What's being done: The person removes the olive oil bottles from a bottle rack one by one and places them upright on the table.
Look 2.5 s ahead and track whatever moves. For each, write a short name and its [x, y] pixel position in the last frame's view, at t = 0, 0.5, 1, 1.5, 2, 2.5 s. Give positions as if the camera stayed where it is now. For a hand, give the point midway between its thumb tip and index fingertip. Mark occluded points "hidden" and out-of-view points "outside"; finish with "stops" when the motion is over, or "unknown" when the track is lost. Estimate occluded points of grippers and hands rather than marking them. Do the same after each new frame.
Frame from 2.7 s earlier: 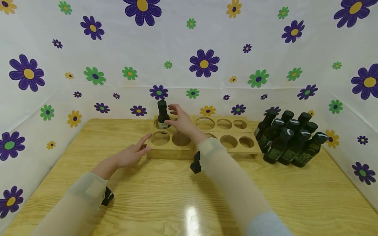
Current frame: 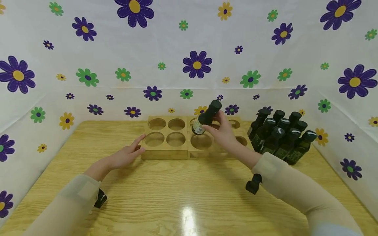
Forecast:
dark green olive oil bottle: [206, 118] [251, 140] [277, 160] [291, 161] [284, 159] [281, 157]
right hand: [206, 119] [249, 140] [275, 159] [289, 160] [283, 157] [280, 156]

